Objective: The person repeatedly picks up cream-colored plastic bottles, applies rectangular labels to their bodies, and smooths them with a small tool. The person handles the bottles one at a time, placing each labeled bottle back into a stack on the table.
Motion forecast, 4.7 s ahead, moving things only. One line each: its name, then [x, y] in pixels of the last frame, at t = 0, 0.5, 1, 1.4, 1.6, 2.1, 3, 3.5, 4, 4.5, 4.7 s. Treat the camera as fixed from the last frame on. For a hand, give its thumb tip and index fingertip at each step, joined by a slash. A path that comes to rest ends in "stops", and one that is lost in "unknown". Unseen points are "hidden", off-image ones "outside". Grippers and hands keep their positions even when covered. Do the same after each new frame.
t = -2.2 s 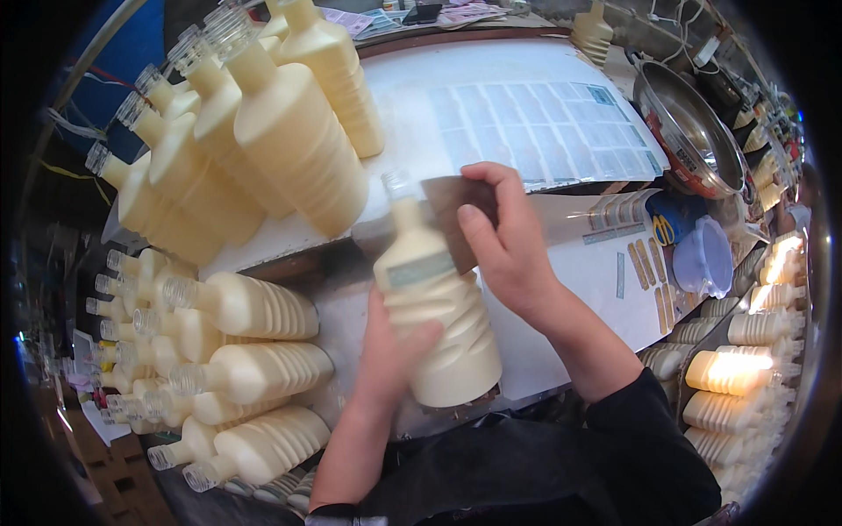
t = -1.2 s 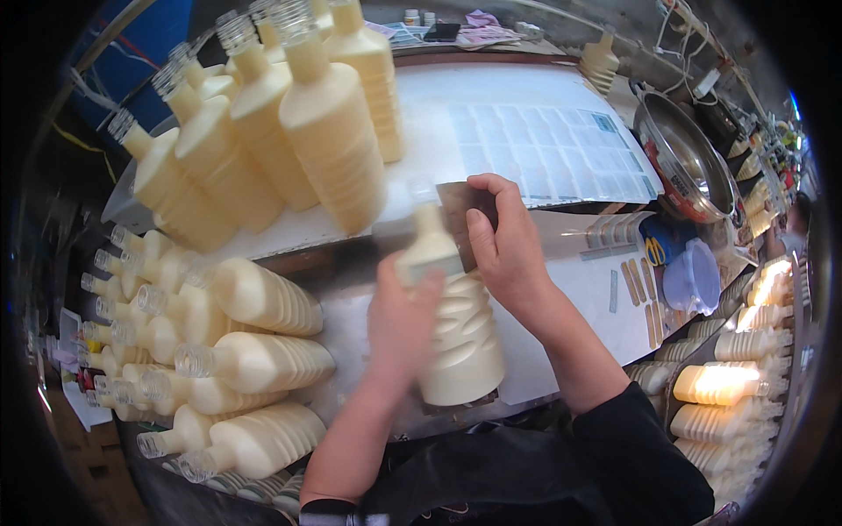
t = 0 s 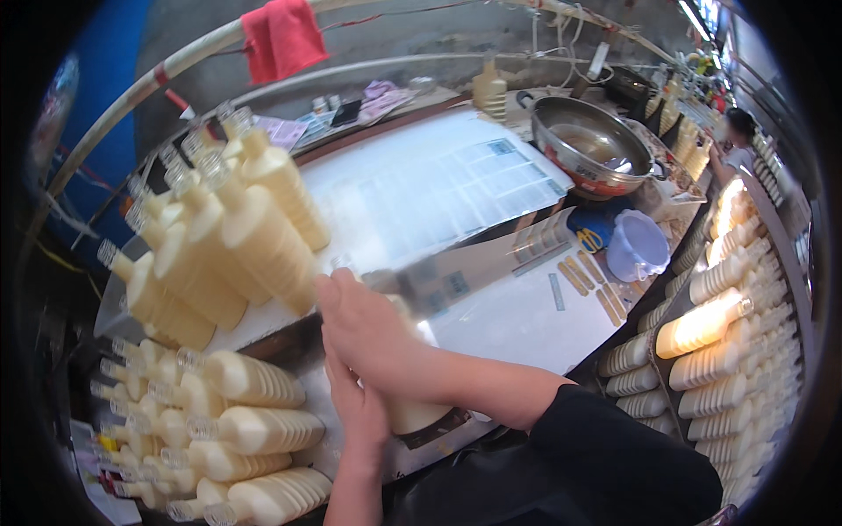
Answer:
cream ribbed bottle: [405, 368] [393, 357] [390, 358] [392, 360] [391, 360] [388, 356] [389, 347] stops
brown flat scraper: [390, 269] [384, 271] [429, 242] [500, 188] [508, 200] [520, 255] [498, 355] [477, 421] [483, 418] [480, 424] [478, 424]
blue rectangular label: [501, 146] [501, 146] [501, 146] [496, 153] [494, 155] [502, 207] [422, 408] stops
left hand: [376, 354]/[340, 325] [395, 373]/[335, 331] [403, 388]/[343, 357] [430, 411]/[347, 380] [430, 414]/[349, 380] [427, 411]/[352, 380] [404, 399]/[363, 379] [410, 403]/[365, 381] [400, 402]/[362, 385] [415, 403]/[365, 384] [418, 404]/[365, 384]
right hand: [330, 310]/[324, 293] [397, 276]/[392, 251] [440, 246]/[432, 217] [498, 160]/[500, 157] [502, 171]/[500, 170] [513, 228]/[506, 210] [451, 420]/[430, 405] [436, 390]/[444, 350] [436, 387]/[437, 358] [431, 391]/[430, 365] [431, 389]/[430, 366]

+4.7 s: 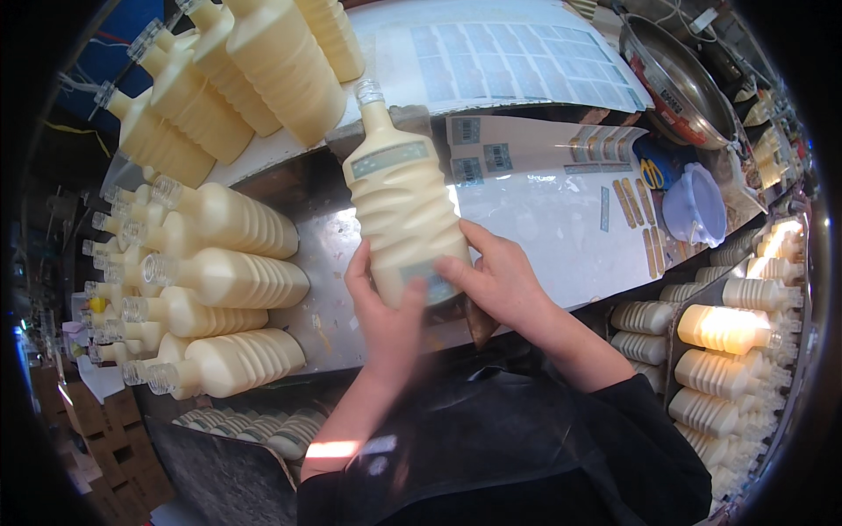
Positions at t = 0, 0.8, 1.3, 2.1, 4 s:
brown flat scraper: [482, 323] [486, 330] [480, 331] [452, 264] [413, 331]
left hand: [420, 279]/[365, 241] [397, 280]/[361, 241] [401, 275]/[360, 242] [413, 283]/[366, 240] [383, 268]/[366, 244]
right hand: [440, 263]/[446, 237] [443, 271]/[445, 232] [438, 274]/[444, 230] [460, 265]/[452, 241] [444, 343]/[430, 327]

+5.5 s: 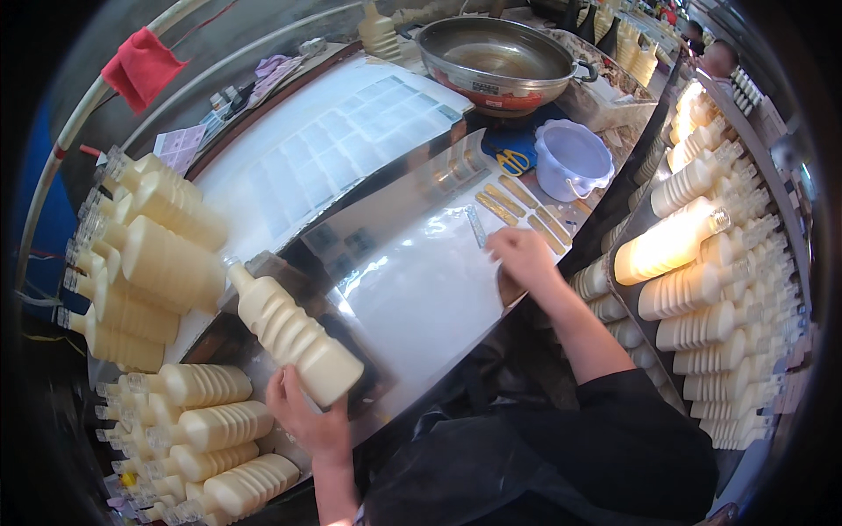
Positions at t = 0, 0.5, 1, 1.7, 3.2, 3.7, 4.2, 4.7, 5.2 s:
brown flat scraper: [508, 285] [514, 112] [496, 187] [467, 284] [559, 302] [446, 325] [342, 318] [337, 324] [347, 311]
gold strip label: [496, 209] [496, 209] [496, 209] [496, 209] [518, 271] [419, 283] [265, 298] stops
left hand: [337, 385]/[295, 367] [331, 393]/[298, 369] [339, 393]/[303, 378] [336, 393]/[305, 369] [340, 386]/[267, 365] [293, 344]/[257, 323] [254, 314]/[256, 306] [250, 316]/[254, 310] [249, 316]/[245, 305]
right hand: [491, 243]/[490, 250] [509, 63]/[513, 49] [485, 64]/[494, 66] [441, 234]/[440, 233] [541, 260]/[548, 280] [391, 288]/[400, 291] [289, 285]/[299, 289] [287, 288]/[300, 291] [291, 274]/[294, 267]

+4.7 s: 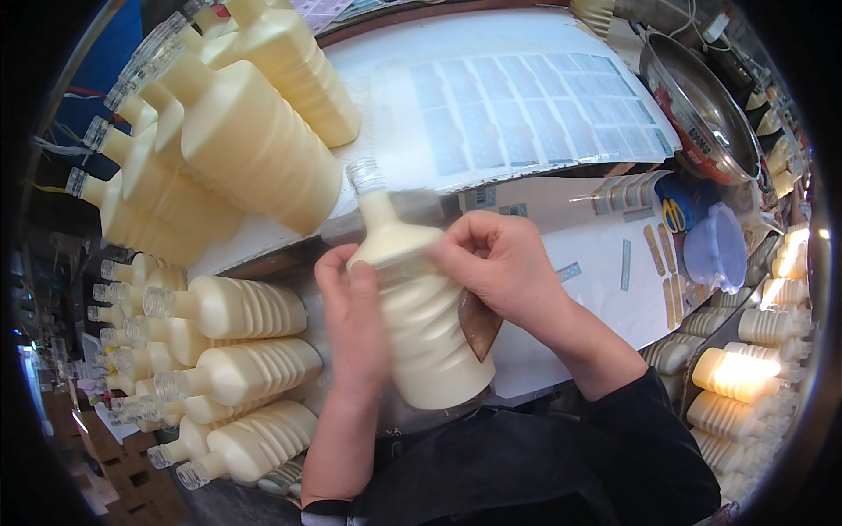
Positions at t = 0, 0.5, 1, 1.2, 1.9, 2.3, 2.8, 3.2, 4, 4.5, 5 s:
brown flat scraper: [480, 322] [496, 309] [485, 319] [485, 320] [484, 320] [480, 330] [483, 326] [482, 326] [452, 237] [508, 281] [476, 312]
left hand: [358, 261]/[358, 248] [362, 265]/[354, 243] [386, 265]/[363, 243] stops
right hand: [431, 249]/[442, 257] [443, 233]/[443, 220] [427, 252]/[431, 233] [427, 251]/[431, 235] [428, 249]/[427, 233] [421, 259]/[435, 235] [423, 255]/[432, 234] [419, 257]/[435, 234] [460, 217]/[454, 187] [472, 214]/[458, 204] [425, 256]/[431, 228]

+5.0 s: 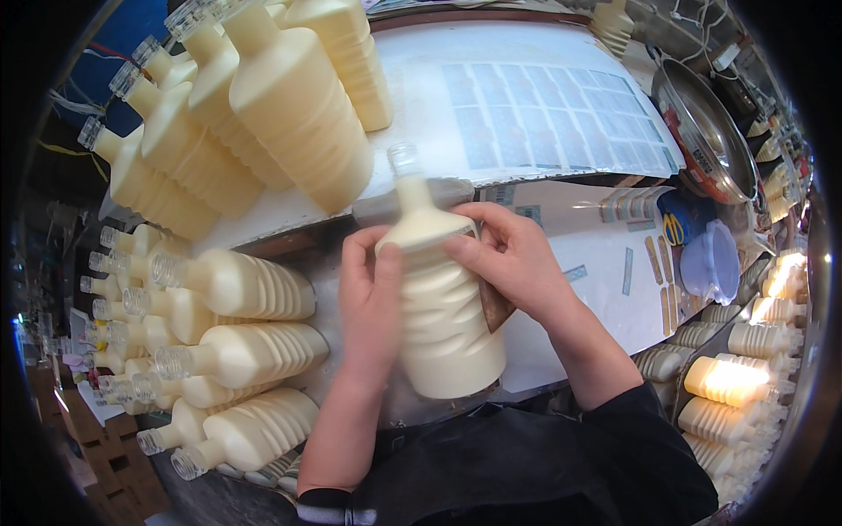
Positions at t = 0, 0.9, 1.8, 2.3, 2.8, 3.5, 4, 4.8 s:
brown flat scraper: [495, 302] [496, 305] [509, 301] [534, 313] [507, 353] [499, 302] [508, 293] [499, 215]
gold strip label: [426, 246] [424, 249] [444, 256] [445, 252] [417, 257] [424, 249] [432, 245] [428, 253]
left hand: [383, 242]/[395, 235] [376, 244]/[391, 233] [401, 243]/[402, 236] [428, 286]/[389, 242] [392, 284]/[383, 238] [371, 246]/[387, 238] [370, 239]/[392, 231] [366, 249]/[385, 232]
right hand: [451, 244]/[455, 219] [442, 235]/[465, 226] [460, 243]/[471, 226] [498, 248]/[474, 247] [482, 275]/[460, 250] [455, 227]/[440, 226] [471, 213]/[453, 222] [496, 211]/[502, 173]

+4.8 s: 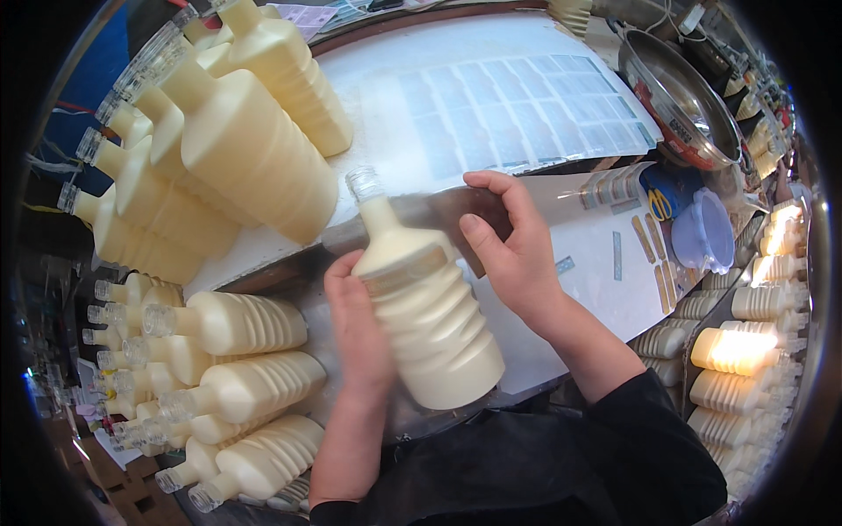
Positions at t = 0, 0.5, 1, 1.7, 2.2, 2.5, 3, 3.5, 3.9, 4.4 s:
brown flat scraper: [470, 224] [413, 283] [385, 290] [370, 307] [351, 221] [361, 213] [372, 212] [446, 198] [380, 211] [440, 205]
gold strip label: [405, 270] [398, 274] [409, 266] [419, 256] hidden hidden hidden [414, 260] [407, 264] [398, 270]
left hand: [343, 275]/[361, 254] [410, 321]/[384, 270] [422, 316]/[362, 268] [440, 313]/[374, 265] [386, 300]/[373, 263] [388, 300]/[372, 263] [380, 298]/[366, 265] [367, 266]/[370, 252] [423, 307]/[354, 263] [443, 320]/[346, 271]
right hand: [466, 219]/[468, 180] [444, 307]/[431, 294] [426, 338]/[399, 308] [410, 339]/[369, 319] [369, 243]/[357, 188] [380, 236]/[372, 181] [390, 236]/[380, 183] [459, 208]/[455, 162] [401, 230]/[392, 178] [451, 206]/[448, 152]

